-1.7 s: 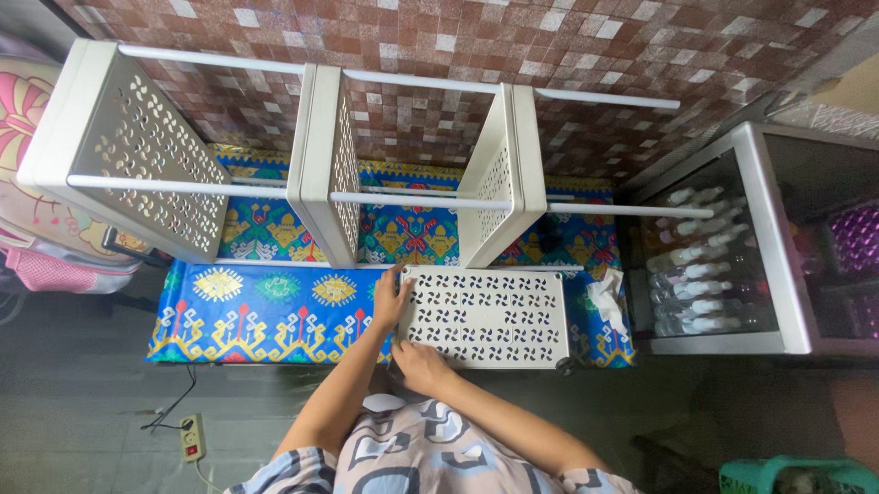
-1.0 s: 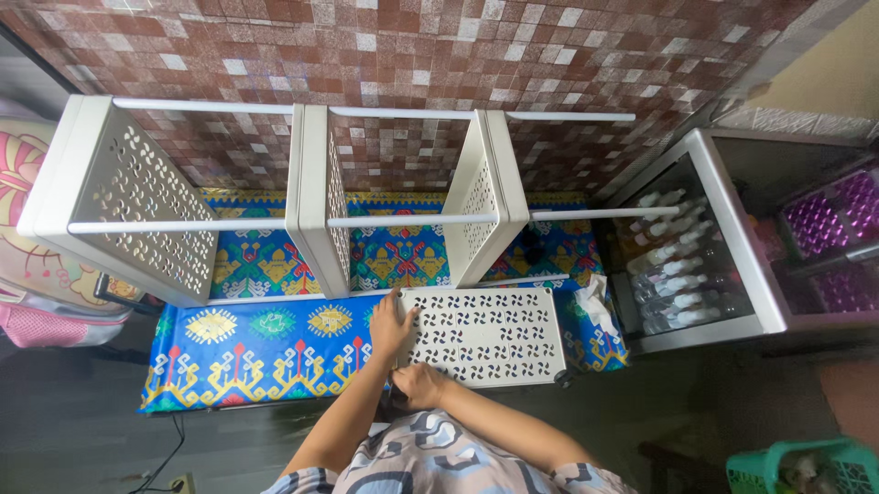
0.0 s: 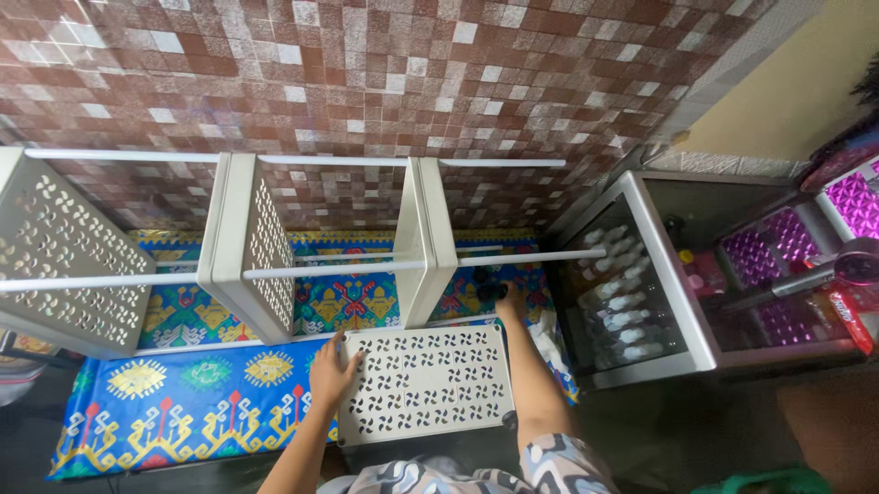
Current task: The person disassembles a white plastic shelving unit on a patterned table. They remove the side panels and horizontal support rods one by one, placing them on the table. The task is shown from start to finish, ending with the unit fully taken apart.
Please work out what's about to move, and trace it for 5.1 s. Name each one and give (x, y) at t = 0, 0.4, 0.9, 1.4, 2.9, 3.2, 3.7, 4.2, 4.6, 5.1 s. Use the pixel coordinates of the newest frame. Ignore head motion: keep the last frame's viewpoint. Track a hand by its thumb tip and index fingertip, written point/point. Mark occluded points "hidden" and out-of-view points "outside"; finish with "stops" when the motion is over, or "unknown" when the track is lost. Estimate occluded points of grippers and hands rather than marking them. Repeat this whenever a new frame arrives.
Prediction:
white perforated shelf tray: (426, 383) (426, 383) (426, 383) (426, 383) (443, 384) (544, 393) (599, 419) (564, 340) (556, 309) (551, 313)
crumpled white cloth: (549, 340) (549, 340) (549, 340) (549, 340) (549, 340) (549, 340) (549, 340) (525, 351) (504, 359) (501, 361)
black caster wheel: (510, 420) (510, 420) (505, 417) (506, 413) (531, 294) (509, 290) stops
left hand: (361, 355)/(341, 332) (359, 356)/(337, 331) (483, 435)/(501, 407) (473, 429)/(495, 406) (492, 439)/(528, 408) (554, 474)/(607, 422) (552, 402)/(549, 369) (536, 327)/(556, 333) (491, 371)/(495, 360) (427, 344)/(433, 320)
right hand: (496, 286)/(502, 273) (491, 367)/(504, 347) (495, 428)/(501, 408) (503, 433)/(498, 414) (524, 296)/(525, 283) (597, 386)/(587, 375) (632, 463)/(639, 464) (619, 383)/(623, 386) (609, 344)/(613, 347) (597, 334)/(601, 326)

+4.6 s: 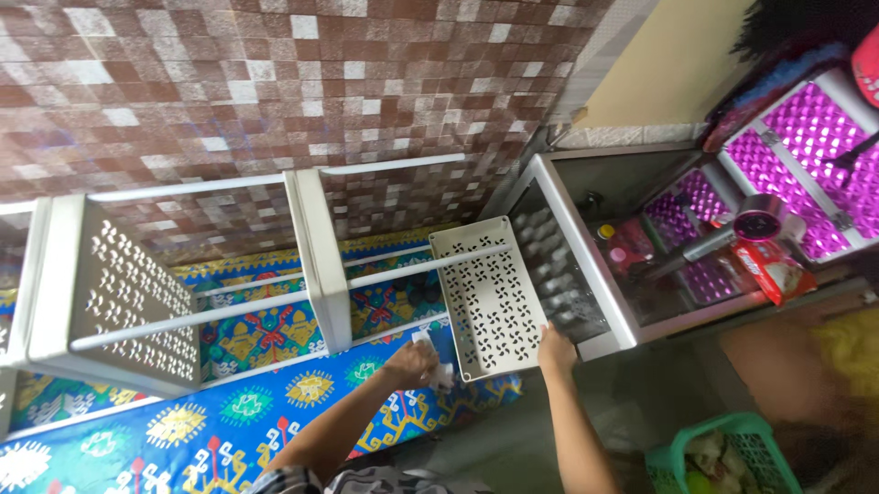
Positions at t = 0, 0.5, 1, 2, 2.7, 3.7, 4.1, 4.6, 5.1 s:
white support rod: (400, 329) (400, 329) (400, 329) (402, 356) hidden (390, 301) stops
white support rod: (386, 255) (386, 255) (386, 255) (386, 255) (386, 255) (393, 248) (394, 239) (393, 234) (353, 240)
left hand: (432, 376)/(435, 363) (363, 360)/(366, 334) (361, 367)/(354, 359) (353, 337)/(335, 318) (354, 339)/(336, 322) (349, 339)/(349, 333) stops
right hand: (543, 325)/(548, 326) (531, 317)/(535, 308) (416, 343)/(413, 332) (354, 366)/(353, 360) (376, 303)/(370, 289) (339, 272)/(337, 271) (346, 274)/(340, 272) (348, 281)/(347, 278) (369, 292)/(362, 281)

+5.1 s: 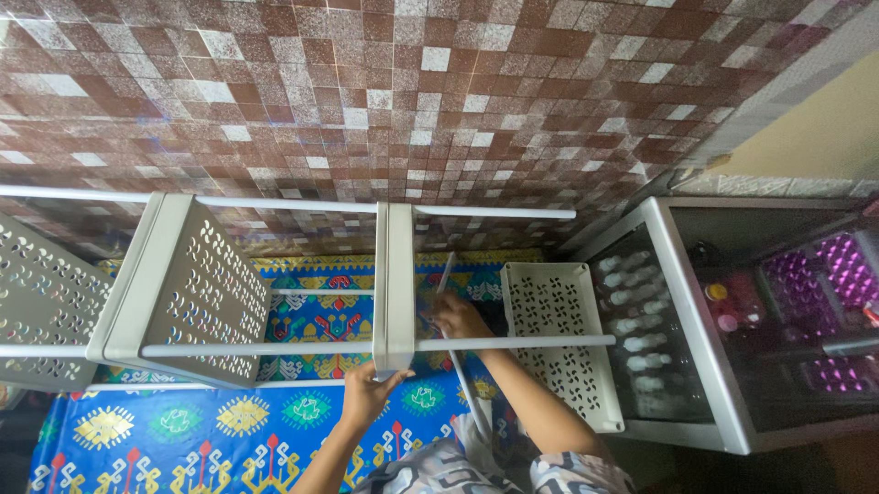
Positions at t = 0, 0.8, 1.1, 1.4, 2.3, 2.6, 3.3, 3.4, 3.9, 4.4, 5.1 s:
white plastic shelving unit: (185, 291) (201, 282) stops
white support rod: (466, 387) (466, 387) (466, 387) (466, 387) (466, 387) (466, 387) (466, 387) (466, 387) (488, 328) (481, 334) (497, 352)
white support rod: (441, 291) (449, 350) (461, 337) (454, 348) (454, 348) (448, 340) (467, 364) (471, 360) (467, 341) (467, 337) (489, 352)
crumpled white cloth: (475, 431) (475, 431) (475, 431) (476, 403) (498, 468) (514, 482) (490, 421) (502, 441) (490, 446) stops
black caster wheel: (493, 310) (493, 310) (493, 310) (493, 310) (493, 310) (493, 310) (493, 310) (493, 310) (493, 310) (478, 276) (491, 282)
black caster wheel: hidden (481, 302) (481, 302) (481, 302) (481, 302) (481, 302) (481, 302) (481, 302) (481, 302) (472, 261) (470, 272)
left hand: (406, 373)/(406, 363) (414, 373)/(409, 363) (413, 376)/(408, 364) (411, 375)/(409, 363) (407, 382)/(374, 361) (465, 423)/(463, 393) (475, 370)/(464, 336) (483, 368)/(471, 334) (477, 366)/(468, 328) (468, 370)/(468, 337) (495, 371)/(490, 334)
right hand: (433, 319)/(429, 306) (452, 362)/(455, 338) (459, 344)/(467, 317) (483, 393)/(493, 376) (510, 476)/(504, 441) (516, 457)/(519, 439) (491, 413)/(494, 406) (496, 435)/(500, 422) (483, 343)/(505, 316) (468, 297)/(490, 273) (482, 444)/(498, 418)

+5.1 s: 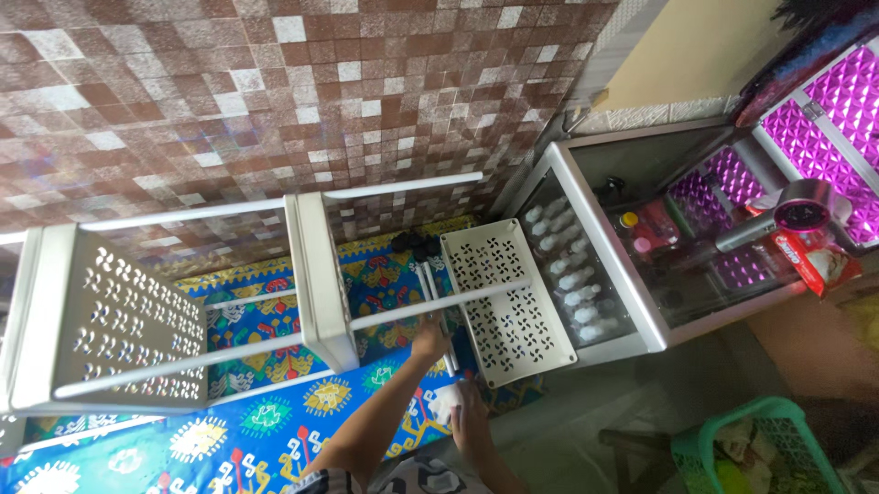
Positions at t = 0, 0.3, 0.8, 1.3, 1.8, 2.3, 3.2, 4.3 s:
white plastic shelving unit: (110, 321) (110, 321) (123, 323) (118, 324) (118, 324) (118, 321) (131, 327) (132, 328)
white support rod: (439, 313) (441, 347) stops
white support rod: (433, 316) (428, 365) stops
white support rod: (439, 303) (439, 303) (454, 287) (467, 286) (412, 332) (442, 309) (441, 331) (441, 331)
white support rod: (402, 185) (402, 185) (402, 185) (402, 185) (402, 185) (402, 185) (414, 178) (420, 180)
left hand: (451, 334)/(438, 302) (446, 377)/(446, 356) (335, 318)/(334, 285) (333, 322)/(333, 289) (332, 323)/(331, 290) (330, 324)/(330, 290) (337, 324)/(336, 293) (337, 323)/(336, 292)
right hand: (450, 404)/(459, 376) (465, 376)/(484, 353) (378, 311)/(371, 301) (453, 294)/(454, 283) (426, 369)/(420, 351) (454, 347)/(444, 325) (333, 190)/(336, 186) (351, 194)/(351, 185)

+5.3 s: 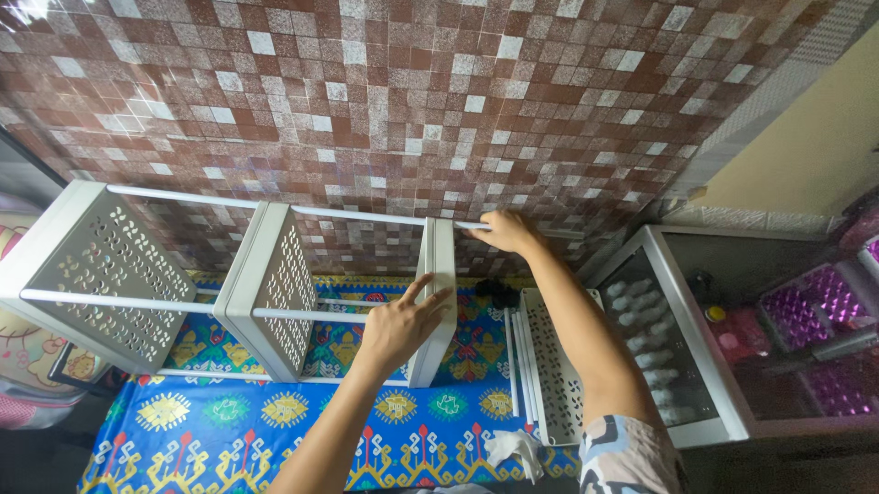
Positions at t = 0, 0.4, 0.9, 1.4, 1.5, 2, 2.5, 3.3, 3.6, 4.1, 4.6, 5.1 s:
white support rod: (519, 231) (523, 229) (523, 233) (523, 229) (523, 231) (527, 234) (557, 244) (511, 328) (531, 363) stops
left hand: (443, 313)/(448, 288) (445, 313)/(448, 288) (444, 312)/(446, 289) (446, 311)/(447, 289) (446, 310)/(446, 290) (448, 316)/(448, 294) (448, 319)/(447, 296) (441, 325)/(440, 298) (433, 330)/(426, 312) (434, 340)/(431, 313) (422, 307)/(418, 275) (441, 227)/(441, 214)
right hand: (472, 234)/(487, 236) (472, 224)/(481, 231) (478, 230)/(478, 227) (473, 230)/(485, 229) (473, 229)/(487, 234) (479, 234)/(484, 229) (536, 231)/(535, 248) (488, 314)/(509, 298) (448, 345)/(454, 302) (433, 336)/(445, 297) (457, 330)/(469, 282) (442, 233)/(448, 218)

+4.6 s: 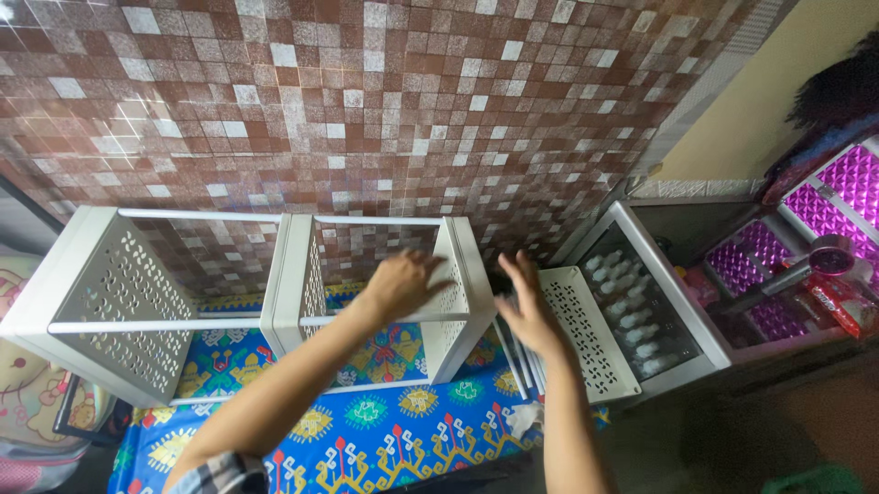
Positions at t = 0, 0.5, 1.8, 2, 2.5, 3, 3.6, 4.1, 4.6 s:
white plastic shelving unit: (293, 295) (292, 277) (295, 275) (293, 279) (294, 283) (294, 280) (299, 292) (282, 302) (272, 327)
left hand: (451, 283)/(441, 256) (446, 212)/(444, 199) (447, 213)/(455, 197) (443, 241)/(445, 220) (433, 376)/(428, 361) (436, 377)/(432, 370) (420, 330)/(415, 315) (410, 306)/(415, 286) (426, 298)/(421, 294)
right hand: (488, 300)/(495, 255) (450, 217)/(453, 202) (447, 214)/(454, 197) (497, 236)/(500, 215) (429, 367)/(447, 361) (433, 362)/(450, 354) (435, 367)/(450, 357) (464, 287)/(457, 288) (458, 273)/(438, 285)

